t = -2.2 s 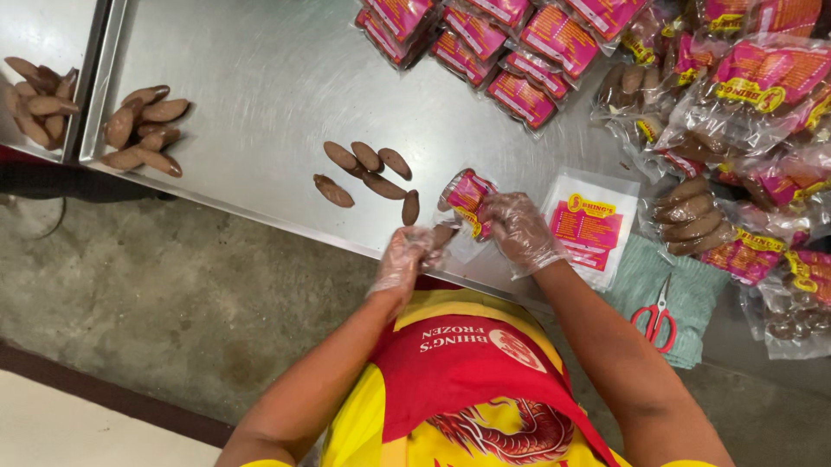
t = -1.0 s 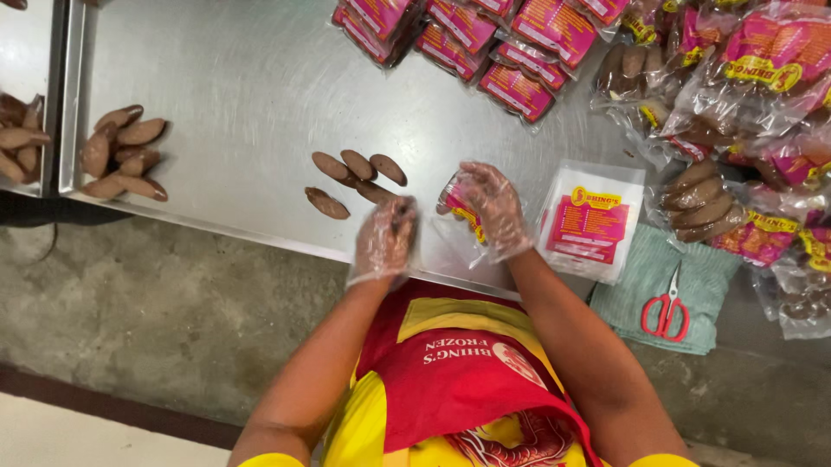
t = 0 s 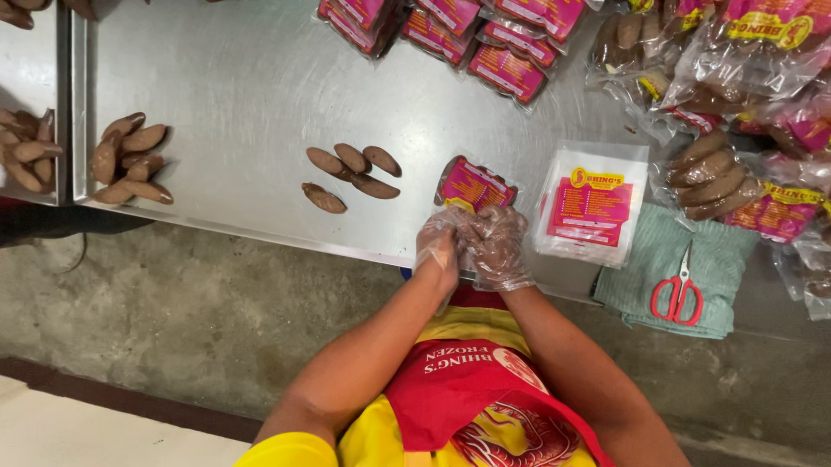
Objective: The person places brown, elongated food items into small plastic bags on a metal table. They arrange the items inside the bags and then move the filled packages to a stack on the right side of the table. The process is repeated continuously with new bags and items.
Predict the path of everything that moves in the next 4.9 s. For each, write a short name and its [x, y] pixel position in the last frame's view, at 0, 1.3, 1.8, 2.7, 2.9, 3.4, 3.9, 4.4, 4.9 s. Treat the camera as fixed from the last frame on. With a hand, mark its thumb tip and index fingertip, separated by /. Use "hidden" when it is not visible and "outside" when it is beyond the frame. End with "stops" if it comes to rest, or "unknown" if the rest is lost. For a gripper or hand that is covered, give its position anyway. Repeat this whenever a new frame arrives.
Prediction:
pink-labeled plastic bag: [474, 189] [475, 188] [478, 189] [470, 187] [480, 210] stops
brown sausage slice: [351, 158] [351, 158] [358, 144] [420, 203] stops
left hand: [452, 219]/[457, 214] [439, 238]/[435, 231] [384, 198]/[367, 152] [368, 179]/[368, 145] [320, 162]/[353, 121] [351, 174]/[373, 126] [235, 213]/[285, 98] [192, 246]/[247, 90] [385, 168]/[398, 135]
right hand: [464, 229]/[464, 214] [450, 220]/[443, 197] [463, 225]/[448, 202] [443, 237]/[471, 190] [378, 292]/[387, 226] [328, 323]/[310, 321] [347, 335]/[325, 338] [381, 315]/[382, 301] [392, 299]/[392, 283]

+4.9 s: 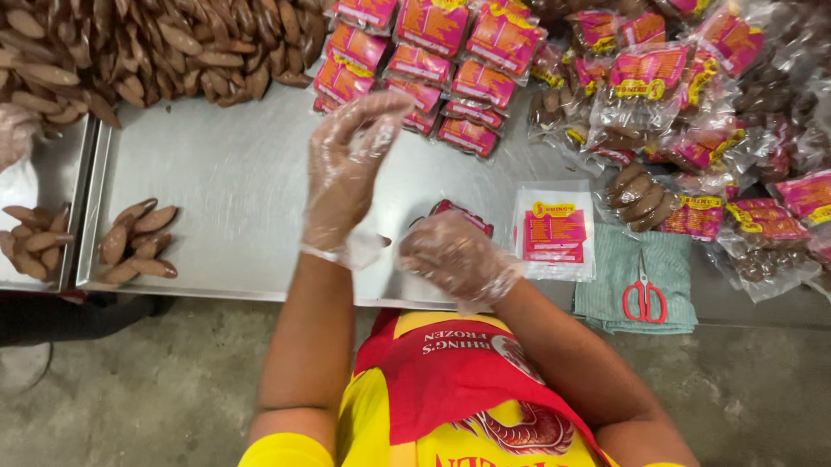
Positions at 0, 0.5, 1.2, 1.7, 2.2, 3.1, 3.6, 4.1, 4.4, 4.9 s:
pink-labeled plastic bag: [462, 218] [462, 218] [465, 223] [466, 227] [477, 229] [479, 232] [483, 226] [477, 228] stops
brown sausage slice: [413, 214] [413, 214] [418, 265] hidden hidden hidden hidden hidden hidden hidden
brown sausage slice: [323, 250] [323, 250] [323, 250] [323, 250] [323, 250] [323, 250] [334, 263] [443, 305] [445, 279] hidden
left hand: [396, 123]/[402, 108] [386, 236]/[394, 224] [411, 268]/[399, 265] [461, 263]/[465, 256] [377, 235]/[389, 226] [474, 258]/[473, 265] [332, 262]/[345, 241] [443, 299]/[438, 296] [450, 275]/[455, 266] [450, 263]/[453, 253]
right hand: [401, 265]/[399, 258] [471, 279]/[499, 229] [471, 261]/[472, 232] [468, 262]/[467, 256] [475, 266]/[483, 237] [479, 263]/[478, 253] [480, 262]/[489, 232] [464, 254]/[457, 238] [461, 258]/[449, 240] [459, 261]/[447, 246]

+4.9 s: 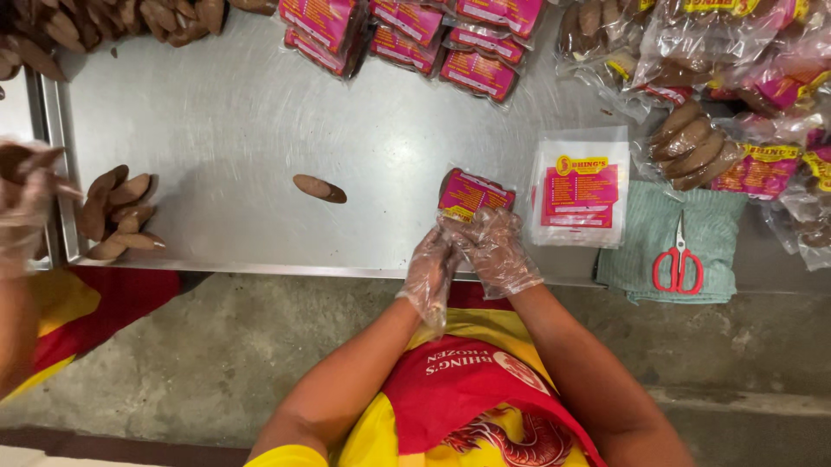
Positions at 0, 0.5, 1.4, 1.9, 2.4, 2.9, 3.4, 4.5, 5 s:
pink-labeled plastic bag: [476, 197] [476, 198] [478, 204] [483, 204] [472, 204] [472, 208] [465, 233] [496, 228] [476, 260]
brown sausage slice: [319, 188] [319, 188] [441, 273] hidden hidden hidden hidden hidden hidden
left hand: [449, 238]/[453, 224] [446, 227]/[454, 215] [427, 278]/[430, 266] [468, 229]/[475, 225] [442, 220]/[452, 211] [454, 241]/[471, 203] [426, 234]/[442, 211] [434, 279]/[420, 227] [433, 218]/[472, 232]
right hand: [457, 240]/[444, 221] [457, 238]/[445, 229] [468, 244]/[464, 216] [470, 243]/[469, 232] [495, 246]/[480, 213] [495, 245]/[498, 236] [500, 237]/[490, 229] [520, 212]/[487, 211] [536, 252]/[494, 236]

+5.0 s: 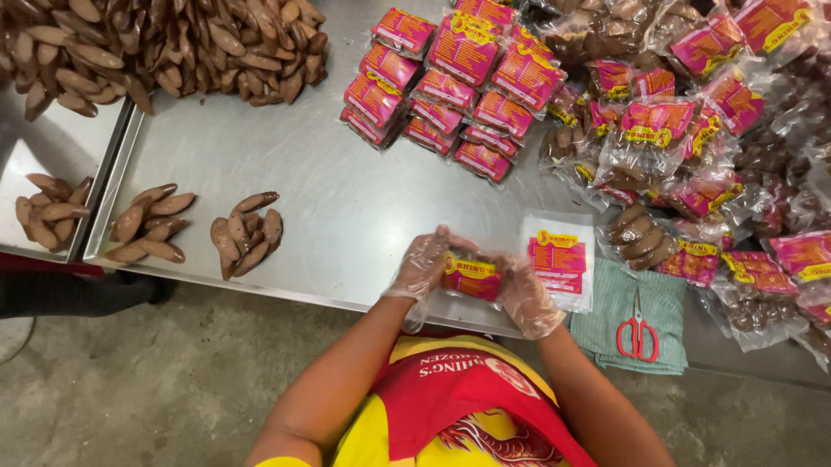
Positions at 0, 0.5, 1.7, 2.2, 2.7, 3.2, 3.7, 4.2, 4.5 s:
pink-labeled plastic bag: [471, 274] [449, 268] [437, 263] [427, 247] [384, 74] [362, 109] stops
pile of brown sausage slices: [247, 235] [247, 235] [247, 235] [247, 235] [247, 235] [247, 235] [270, 242] [328, 235] [338, 237]
left hand: [446, 228]/[469, 254] [441, 257]/[442, 248] [427, 278]/[434, 251] [426, 244]/[420, 233] [369, 65]/[361, 46] [294, 228]/[281, 217] [289, 215]/[273, 206] [290, 226]/[281, 220] [351, 224]/[349, 214]
right hand: [523, 254]/[488, 252] [463, 250]/[464, 247] [434, 269]/[439, 245] [440, 259]/[444, 245] [441, 254]/[438, 243] [437, 247]/[435, 239] [436, 244]/[438, 234] [436, 248]/[435, 238] [459, 265]/[465, 241]

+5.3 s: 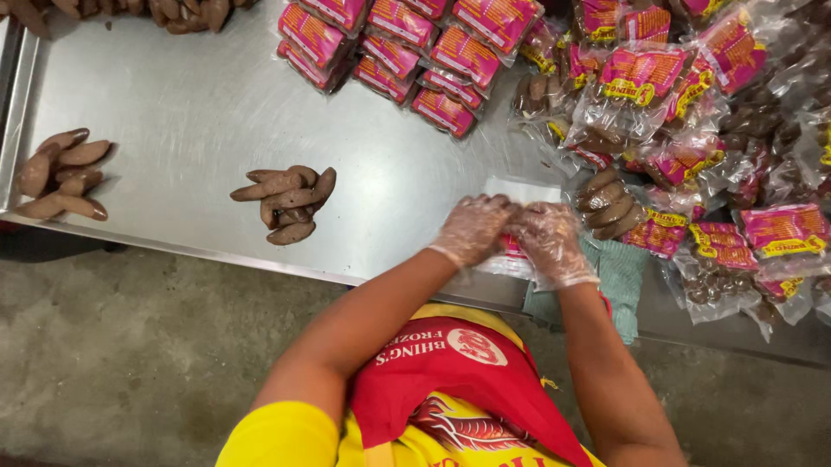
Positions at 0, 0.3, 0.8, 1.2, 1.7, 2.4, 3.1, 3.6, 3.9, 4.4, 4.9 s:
pink-labeled plastic bag: [519, 227] [512, 175] [464, 204] [431, 173] [380, 172] [430, 206] stops
brown sausage slice: [291, 233] [291, 233] [291, 233] [291, 233] [291, 233] [311, 212] hidden hidden hidden hidden hidden
brown sausage slice: [256, 191] [256, 191] [256, 191] [256, 191] [256, 191] [256, 191] [256, 191] [256, 191] [259, 186] [295, 241] [400, 228]
left hand: [501, 234]/[509, 209] [484, 181]/[491, 176] [461, 209]/[450, 173] [389, 182]/[392, 176] [333, 178]/[328, 144] [319, 208]/[338, 225] [398, 239]/[389, 237] [395, 218]/[394, 209] [280, 204]/[285, 182] [314, 246]/[308, 260] [403, 242]/[401, 246]
right hand: [516, 230]/[515, 224] [546, 210]/[538, 185] [451, 218]/[455, 214] [454, 198]/[443, 187] [390, 170]/[380, 162] [403, 226]/[397, 209] [409, 231]/[397, 215] [410, 226]/[399, 208] [416, 223]/[407, 195] [420, 225]/[409, 200] [416, 228]/[409, 212]

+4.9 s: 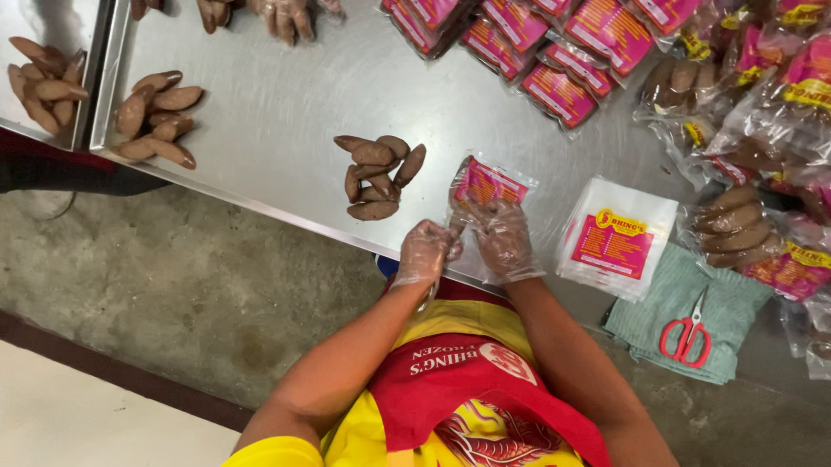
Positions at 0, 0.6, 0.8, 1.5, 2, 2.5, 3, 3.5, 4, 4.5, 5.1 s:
pink-labeled plastic bag: [491, 189] [487, 193] [484, 192] [489, 194] [480, 199] [491, 218] [485, 224] [482, 212] [500, 210] [507, 205] [509, 212]
brown sausage slice: [353, 144] [346, 145] [350, 148] [463, 239] hidden hidden hidden hidden hidden hidden hidden
brown sausage slice: hidden hidden hidden [365, 200] [365, 200] [365, 200] [415, 228] [461, 253] hidden hidden hidden
brown sausage slice: [373, 210] [373, 210] [373, 210] [373, 210] [373, 210] [373, 210] [373, 210] [373, 210] [373, 210] [373, 210] [394, 235]
left hand: [455, 233]/[453, 236] [345, 148]/[350, 130] [346, 155]/[357, 147] [461, 249]/[451, 237] [475, 239]/[478, 239] [404, 226]/[408, 225] [377, 172]/[385, 160] [452, 266]/[447, 246] [467, 242]/[463, 234] [470, 245]/[473, 232] [380, 237]/[380, 226]
right hand: [472, 220]/[467, 202] [487, 232]/[470, 195] [488, 229]/[473, 189] [491, 230]/[490, 193] [483, 257]/[469, 221] [482, 272]/[473, 236] [521, 251]/[511, 229] [498, 234]/[486, 223] [447, 234]/[433, 218] [460, 223]/[445, 211] [478, 259]/[490, 218]

